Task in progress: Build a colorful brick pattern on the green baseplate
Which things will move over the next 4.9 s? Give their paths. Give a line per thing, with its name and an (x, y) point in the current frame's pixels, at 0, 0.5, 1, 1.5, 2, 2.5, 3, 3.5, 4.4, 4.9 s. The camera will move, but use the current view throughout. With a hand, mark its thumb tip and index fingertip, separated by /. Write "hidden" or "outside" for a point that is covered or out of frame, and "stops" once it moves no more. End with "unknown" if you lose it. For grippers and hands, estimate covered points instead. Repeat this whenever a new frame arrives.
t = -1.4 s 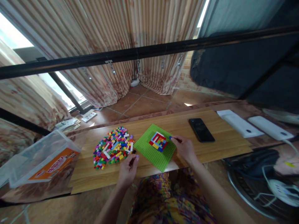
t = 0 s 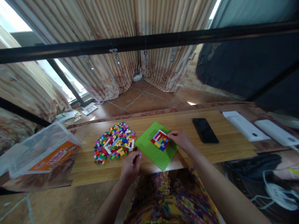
small purple brick: (140, 156) (140, 154) (141, 156) (172, 142) (170, 138) (167, 137) (168, 137) (170, 138) (169, 138) hidden
right hand: (168, 136)/(167, 137) (154, 151)/(151, 150) (143, 156)/(140, 156) (172, 142)/(171, 142) (172, 137)/(170, 137) (169, 137)/(168, 137) (169, 136)/(168, 136) (172, 137)/(170, 137) (169, 137)/(169, 138) (179, 136)/(176, 139)

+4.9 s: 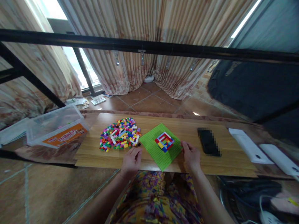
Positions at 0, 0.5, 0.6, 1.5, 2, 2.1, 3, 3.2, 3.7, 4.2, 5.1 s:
small black brick: (139, 144) (139, 144) (139, 144) (176, 144) (174, 142) (174, 142) (173, 141) (175, 142) hidden hidden hidden
left hand: (141, 152)/(144, 151) (133, 151)/(135, 150) (134, 151)/(136, 150) (139, 152)/(141, 151) (140, 152)/(141, 152) (140, 152)/(141, 151) (140, 152)/(142, 152) stops
right hand: (184, 140)/(179, 143) (147, 149)/(143, 148) (143, 148)/(140, 147) (177, 145)/(176, 144) (175, 142)/(174, 141) (174, 143)/(173, 141) (173, 142)/(172, 141) (173, 144)/(173, 140) (169, 140)/(170, 137) (175, 139)/(173, 137) (150, 132)/(145, 129)

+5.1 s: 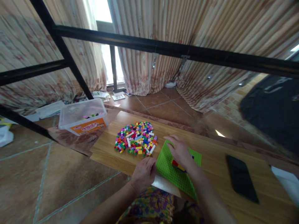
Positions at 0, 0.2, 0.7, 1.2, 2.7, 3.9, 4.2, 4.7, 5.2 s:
small lilac brick: (156, 138) (156, 139) (156, 139) (179, 177) (177, 160) hidden hidden hidden hidden
right hand: (169, 143)/(164, 139) (158, 140)/(153, 137) (155, 142)/(154, 142) (178, 179)/(174, 176) (177, 163)/(173, 159) (159, 154)/(152, 151) (155, 152)/(151, 150) (154, 154)/(152, 152) (153, 154)/(152, 154)

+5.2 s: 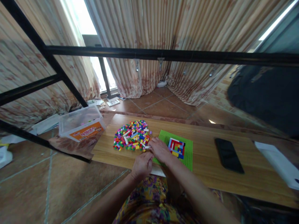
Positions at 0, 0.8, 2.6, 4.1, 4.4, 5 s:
long white brick: (147, 147) (188, 142) (177, 140) stops
left hand: (150, 159)/(154, 161) (150, 158)/(154, 159) (150, 157)/(154, 158) (148, 157)/(152, 157) (135, 150)/(139, 147) (138, 140)/(144, 137)
right hand: (149, 147)/(149, 148) (189, 144)/(187, 145) (182, 140)/(183, 138) (183, 141)/(182, 140) (190, 143)/(185, 142) (188, 142)/(183, 142)

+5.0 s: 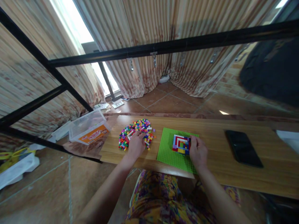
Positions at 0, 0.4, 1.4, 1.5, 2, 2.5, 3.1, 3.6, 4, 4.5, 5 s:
long light blue brick: (139, 133) (141, 132) (178, 140) (178, 140) (174, 140) (175, 141) (175, 141) (175, 141) (175, 141) hidden hidden
small yellow brick: hidden hidden hidden hidden hidden hidden hidden (133, 135) (170, 142) (180, 142) (180, 143)
left hand: (142, 139)/(147, 136) (144, 136)/(147, 136) (181, 143)/(184, 144) (180, 143)/(183, 144) (174, 142)/(177, 139) (152, 139)/(155, 137) (137, 138)/(139, 136) (141, 137)/(142, 137) (167, 144)/(169, 145) (178, 144)/(178, 144) (178, 144)/(178, 144)
right hand: (194, 138)/(189, 137) (193, 137)/(188, 137) (192, 137)/(187, 137) (190, 137)/(187, 136) (183, 138)/(186, 135) (183, 140)/(183, 136) (181, 143)/(182, 142) (182, 143)/(183, 142) (184, 143)/(184, 142) (184, 142)/(183, 139) (192, 144)/(193, 143)

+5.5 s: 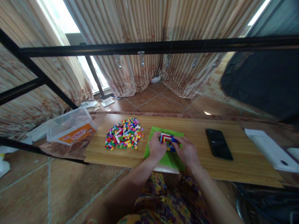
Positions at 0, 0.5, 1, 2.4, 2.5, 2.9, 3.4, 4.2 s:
left hand: (163, 143)/(161, 135) (164, 142)/(166, 138) (163, 144)/(166, 138) (164, 145)/(167, 138) (161, 146)/(163, 137) (136, 149)/(139, 141) (102, 141)/(100, 136) (109, 132)/(111, 131)
right hand: (174, 142)/(172, 138) (175, 143)/(174, 140) (170, 141)/(167, 140) (173, 137)/(172, 134) (179, 137)/(177, 135) (168, 153)/(177, 142) (172, 148)/(176, 136) (137, 133)/(139, 134)

